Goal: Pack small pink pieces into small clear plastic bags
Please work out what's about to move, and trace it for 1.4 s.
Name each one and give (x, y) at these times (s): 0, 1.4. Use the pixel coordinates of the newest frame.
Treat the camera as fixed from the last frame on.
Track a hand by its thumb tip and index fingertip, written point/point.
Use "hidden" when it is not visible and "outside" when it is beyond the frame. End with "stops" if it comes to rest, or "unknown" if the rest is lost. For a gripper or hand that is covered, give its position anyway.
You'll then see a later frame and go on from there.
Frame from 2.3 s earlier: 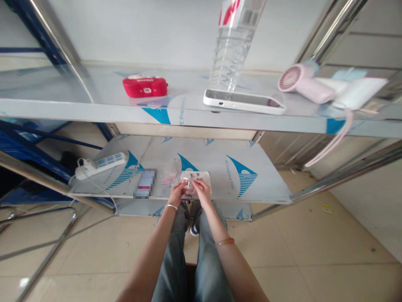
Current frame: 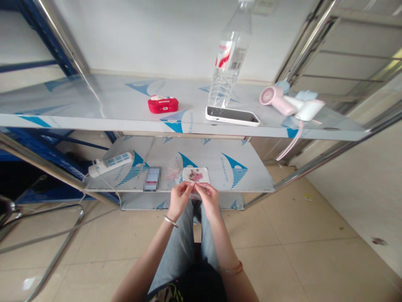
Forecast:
small clear plastic bag: (195, 192) (220, 182)
left hand: (195, 183)/(195, 188) (198, 196)/(202, 191)
right hand: (196, 184)/(196, 184) (223, 174)/(226, 170)

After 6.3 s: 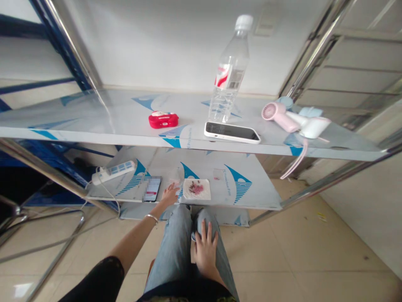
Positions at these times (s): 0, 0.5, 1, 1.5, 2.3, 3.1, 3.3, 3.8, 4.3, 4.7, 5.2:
small clear plastic bag: hidden (172, 185) (179, 197) (191, 213) (193, 213) (194, 214) (193, 214) (194, 213) (195, 212) (193, 214) (192, 215)
left hand: (176, 196)/(180, 189) (175, 192)/(178, 184) (178, 196)/(182, 193) (189, 214)/(194, 204) (192, 208)/(194, 204) (192, 212)/(194, 216) (192, 211)/(193, 215) (190, 211)/(191, 212) (190, 212)/(193, 212) (190, 220)/(195, 203) (192, 219)/(196, 207)
right hand: (195, 244)/(195, 233) (195, 243)/(194, 234) (193, 220)/(191, 213) (193, 209)/(189, 209) (196, 207)/(193, 209) (196, 208)/(194, 215) (196, 209)/(193, 213) (197, 210)/(196, 211) (196, 212)/(196, 205) (194, 216)/(192, 208) (191, 215)/(191, 214)

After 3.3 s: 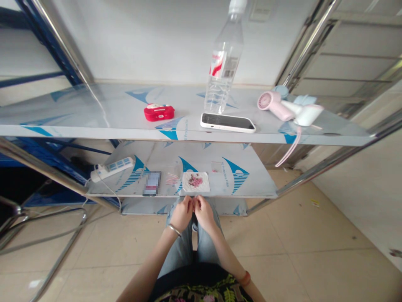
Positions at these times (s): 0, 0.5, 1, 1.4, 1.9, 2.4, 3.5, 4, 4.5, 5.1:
small clear plastic bag: (193, 205) (194, 204) (195, 203) (193, 205) (192, 206) (188, 202) (180, 193) (184, 190) (183, 188) (185, 187)
left hand: (192, 201)/(194, 206) (190, 201)/(192, 203) (190, 203)/(193, 203) (191, 210)/(195, 194) (192, 209)/(196, 197) (191, 203)/(191, 195) (186, 196)/(181, 188) (189, 194)/(186, 186) (188, 193)/(186, 182) (189, 190)/(186, 183)
right hand: (195, 199)/(193, 204) (197, 200)/(196, 201) (196, 202)/(196, 196) (194, 207)/(192, 199) (191, 205)/(192, 205) (194, 194)/(193, 194) (195, 182)/(195, 183) (197, 180)/(196, 181) (198, 185)/(197, 186) (190, 178)/(190, 178)

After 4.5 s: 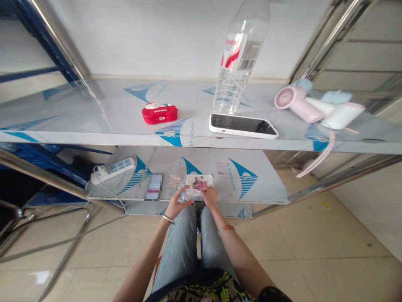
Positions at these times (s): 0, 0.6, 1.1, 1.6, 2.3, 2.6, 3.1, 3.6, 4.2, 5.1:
right hand: (202, 190)/(202, 191) (195, 184)/(194, 184) (199, 190)/(199, 189) (199, 190)/(199, 189) (191, 184)/(191, 185) (200, 178)/(199, 182) (200, 189)/(203, 183) (199, 179)/(199, 182) (199, 178)/(199, 179) (199, 187)/(198, 188)

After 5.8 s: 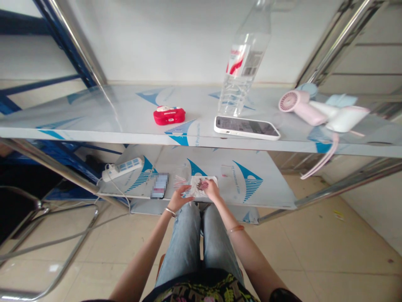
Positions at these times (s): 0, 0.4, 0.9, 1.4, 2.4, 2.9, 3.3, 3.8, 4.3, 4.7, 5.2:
small clear plastic bag: (188, 193) (186, 195) (193, 197) (197, 201) (206, 209) (208, 206) (212, 210) (214, 216) (211, 219) (211, 235) (205, 245)
left hand: (194, 198)/(192, 187) (193, 201)/(190, 189) (197, 200)/(195, 189) (200, 196)/(193, 191) (199, 198)/(196, 197) (203, 195)/(201, 197) (205, 197)/(204, 199) (215, 198)/(211, 199) (213, 203)/(212, 206) (211, 220)/(208, 223) (212, 235)/(202, 238)
right hand: (202, 184)/(202, 183) (202, 191)/(201, 192) (196, 189)/(196, 189) (192, 208)/(199, 189) (214, 196)/(211, 195) (220, 196)/(218, 194) (225, 198)/(222, 196) (218, 200)/(216, 199) (213, 208)/(209, 210) (213, 226)/(211, 231) (211, 242)/(214, 252)

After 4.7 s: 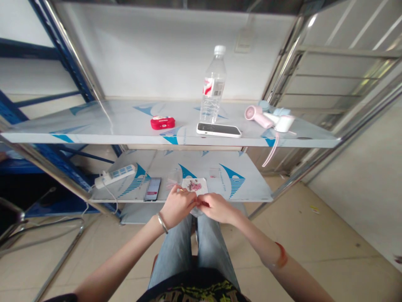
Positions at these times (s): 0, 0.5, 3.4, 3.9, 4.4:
small clear plastic bag: (197, 209) (193, 220) (213, 173) stops
small clear plastic bag: hidden hidden (173, 183) (180, 192) (187, 200)
left hand: (198, 201)/(195, 205) (199, 215)/(191, 219) (174, 176)/(174, 177) (177, 192)/(182, 189) (190, 193)/(186, 199)
right hand: (199, 206)/(197, 210) (199, 221)/(201, 230) (187, 192)/(186, 187) (184, 185)/(182, 190) (187, 198)/(186, 200)

